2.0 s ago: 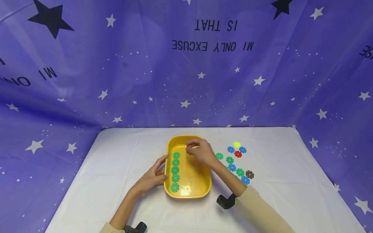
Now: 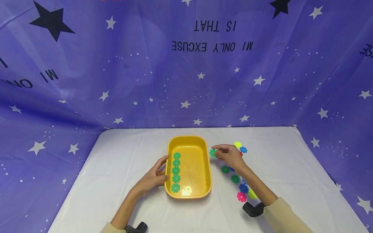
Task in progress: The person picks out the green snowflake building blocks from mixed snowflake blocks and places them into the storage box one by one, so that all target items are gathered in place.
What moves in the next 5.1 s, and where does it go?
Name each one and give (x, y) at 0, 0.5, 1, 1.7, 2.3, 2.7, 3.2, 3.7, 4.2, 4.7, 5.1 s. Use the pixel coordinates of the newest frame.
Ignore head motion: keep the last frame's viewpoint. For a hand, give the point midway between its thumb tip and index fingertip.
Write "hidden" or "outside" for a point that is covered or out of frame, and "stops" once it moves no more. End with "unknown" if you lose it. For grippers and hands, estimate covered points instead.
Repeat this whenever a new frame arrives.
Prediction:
green snowflake block: (213, 153) (196, 162) (187, 172) (185, 183) (184, 185) stops
right hand: (213, 152) (194, 161) (184, 171) (183, 183) (182, 186) (182, 187) (182, 186) (181, 180) (204, 162) (224, 167) (224, 168)

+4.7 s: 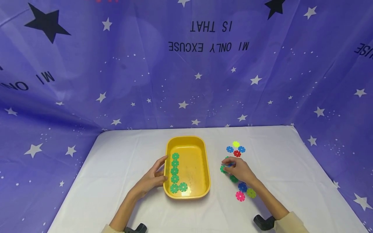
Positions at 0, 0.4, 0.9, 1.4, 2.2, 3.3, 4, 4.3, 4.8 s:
green snowflake block: (223, 169) (223, 169) (224, 169) (224, 168) (197, 168) (183, 176) stops
right hand: (223, 167) (222, 168) (222, 169) (223, 171) (197, 167) (182, 177) (183, 178) (182, 175) (202, 158)

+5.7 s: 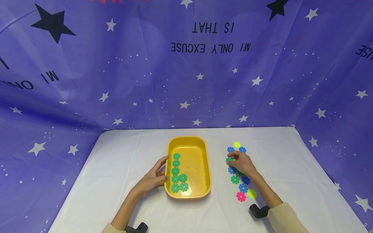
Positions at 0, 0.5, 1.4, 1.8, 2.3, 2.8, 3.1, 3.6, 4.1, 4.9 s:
green snowflake block: (230, 161) (230, 159) (202, 158) (189, 162) (183, 166) (183, 168) stops
right hand: (228, 160) (228, 161) (201, 158) (188, 162) (183, 166) (182, 168) (182, 168) (181, 167) (191, 157) (233, 174)

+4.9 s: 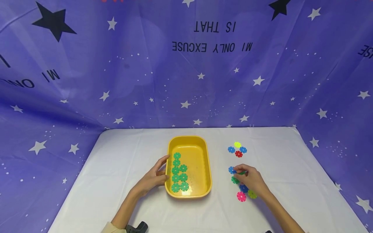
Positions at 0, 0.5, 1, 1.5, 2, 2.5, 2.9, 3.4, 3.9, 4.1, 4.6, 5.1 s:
green snowflake block: (235, 180) (235, 179) (236, 180) (236, 180) (231, 176) (201, 161) (190, 159) (182, 158) stops
right hand: (234, 174) (233, 181) (234, 184) (235, 183) (230, 174) (200, 160) (189, 157) (182, 157) (183, 158) (183, 158) (184, 159) (185, 154)

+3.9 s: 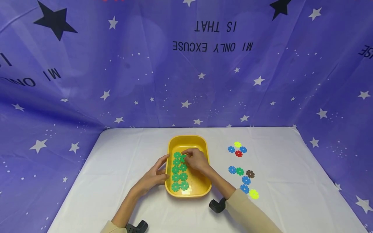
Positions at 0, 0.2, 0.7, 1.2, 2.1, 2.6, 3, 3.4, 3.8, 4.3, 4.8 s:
green snowflake block: (240, 171) (240, 171) (240, 171) (240, 171) (240, 171) (240, 171) (240, 170) (240, 170) (237, 167) (216, 157) (199, 152)
right hand: (183, 157) (183, 158) (184, 158) (185, 154) (239, 164) (241, 172) (240, 172) (241, 173) (238, 166) (216, 156) (198, 151)

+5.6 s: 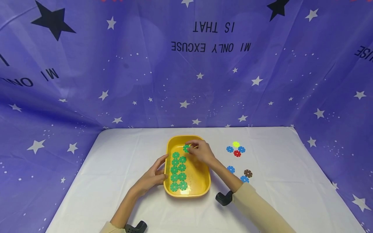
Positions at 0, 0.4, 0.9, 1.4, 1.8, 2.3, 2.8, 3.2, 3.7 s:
green snowflake block: (187, 148) (184, 150) (183, 152) stops

